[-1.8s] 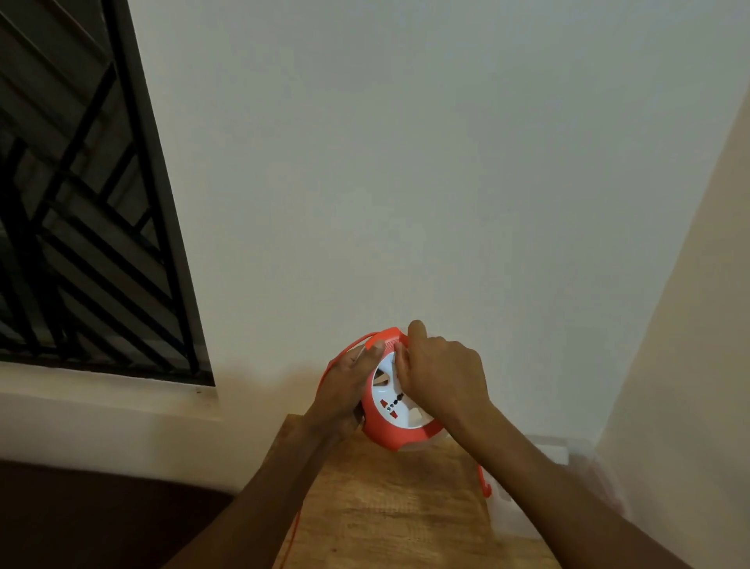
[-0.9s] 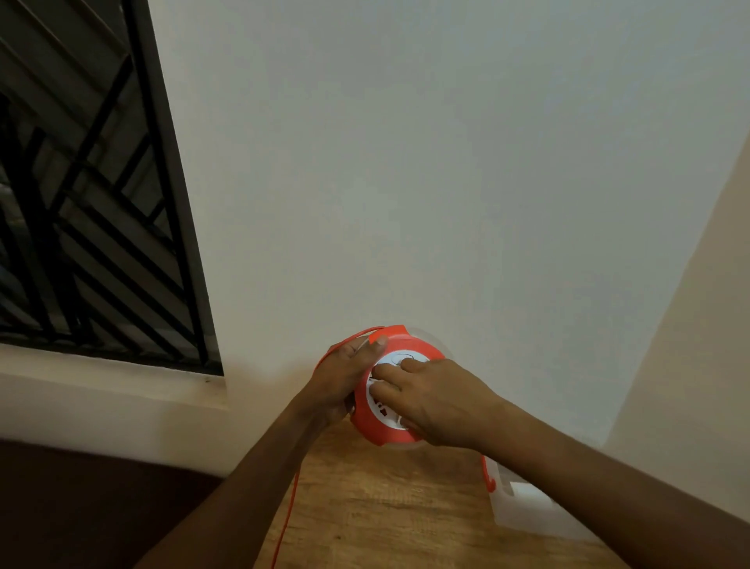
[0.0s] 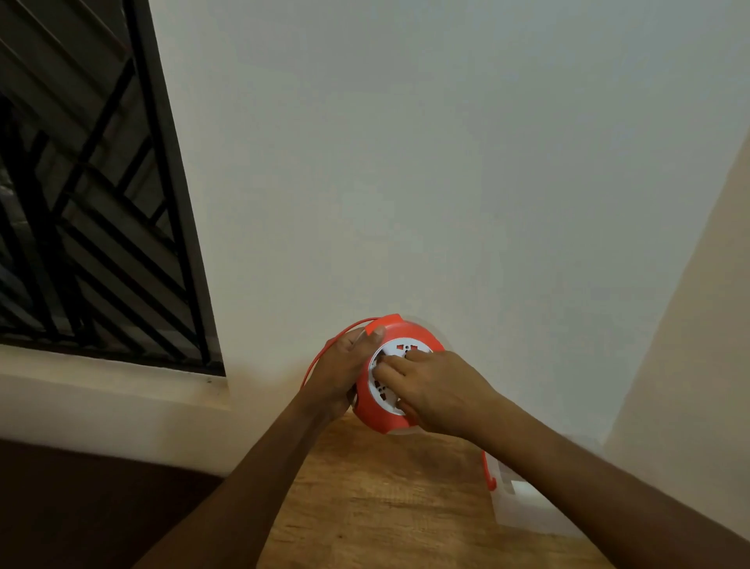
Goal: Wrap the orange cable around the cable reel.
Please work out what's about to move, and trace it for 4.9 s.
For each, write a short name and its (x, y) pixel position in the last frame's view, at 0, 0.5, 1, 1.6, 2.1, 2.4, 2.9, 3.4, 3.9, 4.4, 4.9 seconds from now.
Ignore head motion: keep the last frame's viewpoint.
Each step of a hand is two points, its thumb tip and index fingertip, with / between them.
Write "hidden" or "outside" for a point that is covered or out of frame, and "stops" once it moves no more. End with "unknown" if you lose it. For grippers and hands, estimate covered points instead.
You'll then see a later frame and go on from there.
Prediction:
orange and white cable reel: (400, 374) (402, 378) (400, 376) (394, 368) (394, 382) (397, 384) (389, 398) (389, 410) (391, 404) (389, 400) (384, 394)
left hand: (381, 328)/(389, 326) (379, 332)/(392, 340) (382, 329)/(392, 331) (371, 324)/(381, 327) (382, 334)/(394, 339) (378, 342)/(388, 346) (373, 350)/(386, 356) (380, 360)/(391, 370) (373, 356)/(383, 365) (375, 351)/(384, 360) (368, 349)/(375, 356)
right hand: (409, 417)/(380, 368) (384, 355)/(403, 331) (411, 414)/(383, 368) (400, 396)/(395, 352) (386, 400)/(381, 355) (385, 359)/(405, 334) (408, 440)/(379, 397) (366, 399)/(384, 354) (393, 428)/(384, 379) (372, 412)/(372, 361) (393, 418)/(388, 386)

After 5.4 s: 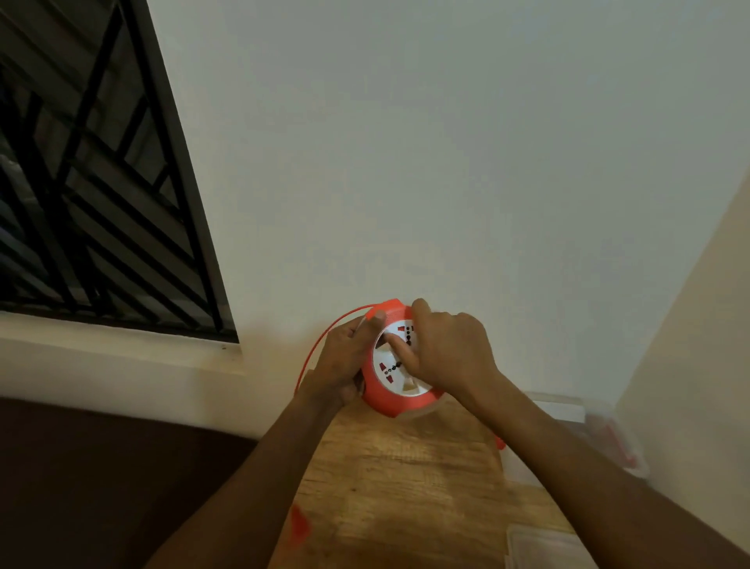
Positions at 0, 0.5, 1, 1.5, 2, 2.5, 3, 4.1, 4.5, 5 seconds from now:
orange and white cable reel: (402, 359) (388, 358) (392, 365) (386, 361) (382, 363) (390, 362) (386, 364) (393, 372) (384, 397) (351, 430)
left hand: (383, 318)/(393, 322) (373, 313)/(384, 320) (378, 320)/(389, 329) (366, 318)/(377, 326) (364, 317)/(377, 324) (371, 320)/(382, 326) (373, 317)/(386, 323) (368, 326)/(381, 332) (355, 365)/(359, 367) (323, 425)/(327, 414)
right hand: (386, 331)/(410, 301) (404, 380)/(397, 345) (384, 386)/(369, 333) (397, 375)/(393, 344) (404, 395)/(361, 364) (370, 344)/(387, 323) (400, 397)/(368, 356) (410, 376)/(428, 358) (399, 396)/(416, 388) (382, 434)/(378, 426)

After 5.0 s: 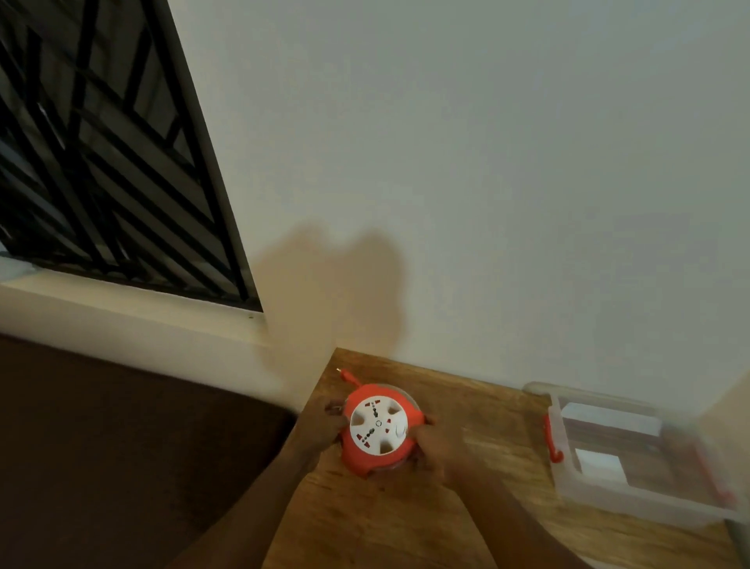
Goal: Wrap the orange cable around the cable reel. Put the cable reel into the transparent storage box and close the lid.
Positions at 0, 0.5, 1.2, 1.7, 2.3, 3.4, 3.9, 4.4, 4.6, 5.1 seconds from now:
orange and white cable reel: (380, 425) (361, 440) (358, 436) (358, 436) (358, 436) (358, 436) (358, 436) (358, 436) (359, 441) (353, 437)
transparent storage box with red latches: (639, 455) (639, 455) (639, 455) (635, 462) (612, 455) (471, 423) (481, 429) (484, 441) stops
transparent box lid: (604, 564) (604, 564) (604, 564) outside outside (467, 553) outside stops
left hand: (349, 420)/(354, 408) (331, 436)/(336, 435) (503, 432)/(498, 412) (603, 438)/(579, 418) (566, 466)/(549, 443) (423, 423)/(415, 416) (431, 424)/(423, 417) (375, 369)/(376, 380) (355, 385)/(349, 386) (340, 421)/(334, 394)
right hand: (415, 436)/(411, 425) (388, 447)/(390, 438) (594, 550)/(619, 538) outside outside outside/(530, 542) outside (404, 485)/(407, 475) (361, 457)/(376, 432) (352, 451)/(386, 419)

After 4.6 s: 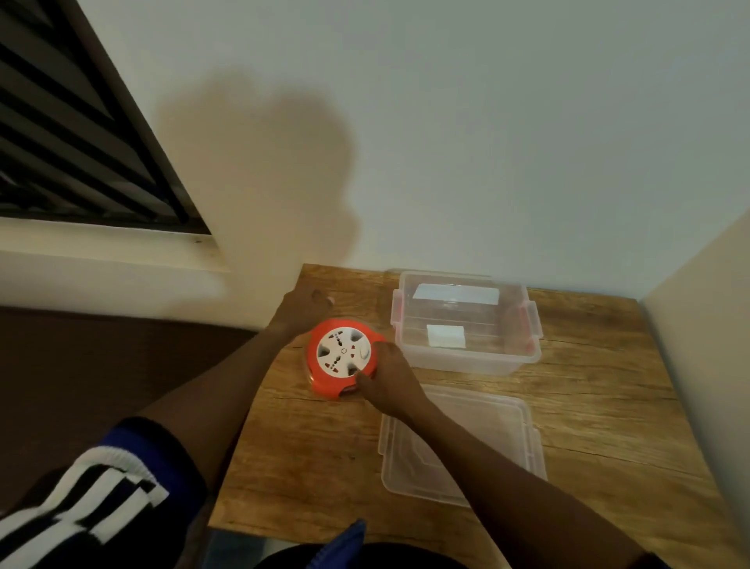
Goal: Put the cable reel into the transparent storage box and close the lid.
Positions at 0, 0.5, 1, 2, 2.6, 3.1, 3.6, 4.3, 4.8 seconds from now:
orange and white cable reel: (343, 353) (336, 350) (384, 275) (474, 342) stops
transparent box lid: (468, 442) (468, 442) (468, 442) (468, 442) (468, 442) (468, 442) (471, 459) (516, 387) (512, 308)
left hand: (333, 299)/(325, 301) (321, 337)/(310, 311) (362, 273)/(346, 220) (465, 345)/(443, 301) (463, 350)/(445, 305) (400, 347)/(394, 337) (402, 426)/(392, 407) (419, 357)/(419, 329) (393, 283)/(406, 282)
right hand: (349, 368)/(361, 342) (338, 363)/(369, 329) (400, 285)/(433, 245) (488, 357)/(515, 313) (495, 358)/(515, 324) (559, 425)/(558, 419) (548, 458)/(541, 446) (606, 388)/(609, 363) (623, 320)/(611, 310)

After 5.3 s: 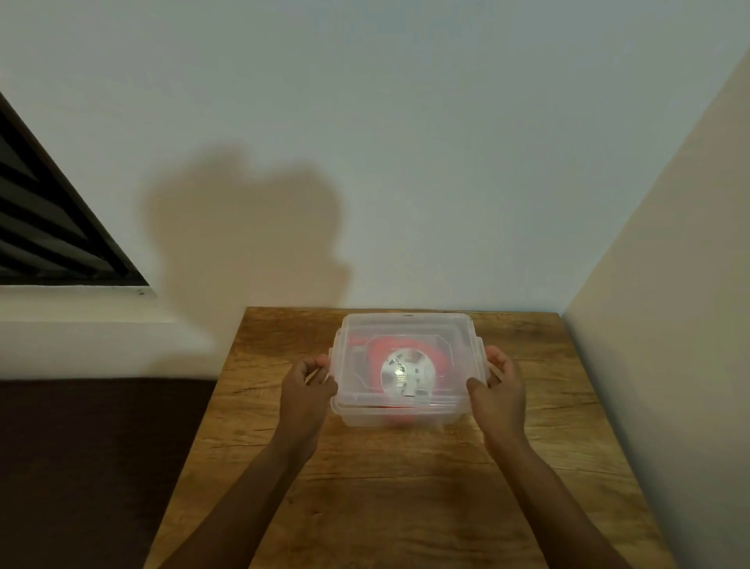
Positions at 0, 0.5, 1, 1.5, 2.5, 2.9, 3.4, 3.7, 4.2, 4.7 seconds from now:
orange and white cable reel: (408, 371) (408, 371) (408, 371) (408, 371) (408, 371) (408, 371) (408, 371) (408, 371) (411, 374) (495, 347)
transparent storage box with red latches: (402, 381) (402, 381) (399, 377) (401, 375) (402, 373) (401, 373) (404, 375) (403, 375) (404, 376) (492, 349)
transparent box lid: (407, 360) (396, 365) (399, 367) (401, 366) (402, 364) (401, 364) (404, 367) (403, 367) (405, 367) (492, 340)
left hand: (341, 380)/(332, 361) (331, 382)/(325, 370) (326, 376)/(328, 369) (332, 376)/(339, 358) (329, 374)/(335, 360) (340, 369)/(354, 371) (335, 361)/(341, 354) (346, 361)/(343, 345) (355, 364)/(344, 347) (435, 344)/(444, 327)
right hand: (464, 382)/(488, 347) (457, 379)/(463, 353) (465, 370)/(464, 372) (464, 341)/(463, 348) (460, 343)/(463, 344) (459, 341)/(459, 336) (448, 360)/(464, 345) (450, 362)/(465, 345) (448, 372)/(473, 352) (552, 366)/(557, 335)

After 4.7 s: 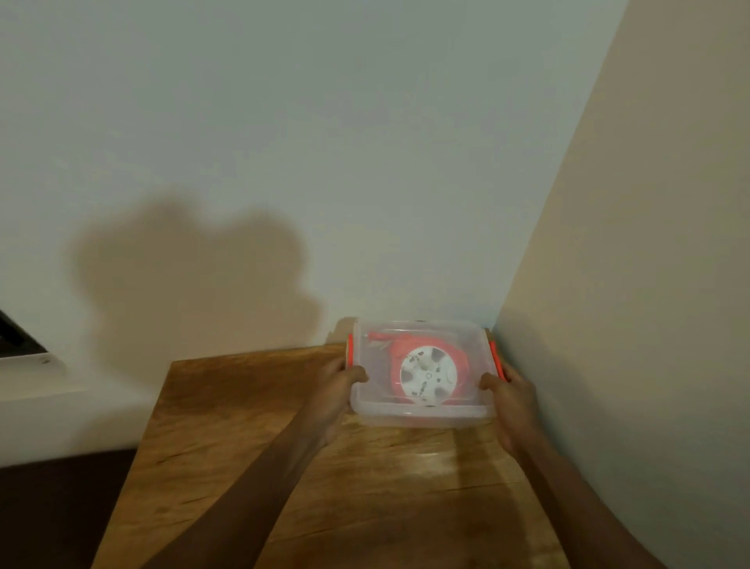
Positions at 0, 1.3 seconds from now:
orange and white cable reel: (428, 373) (471, 344)
transparent storage box with red latches: (422, 378) (465, 346)
transparent box lid: (422, 368) (464, 338)
left hand: (367, 380)/(375, 362) (434, 360)/(427, 343)
right hand: (479, 386)/(481, 355) (514, 339)/(512, 328)

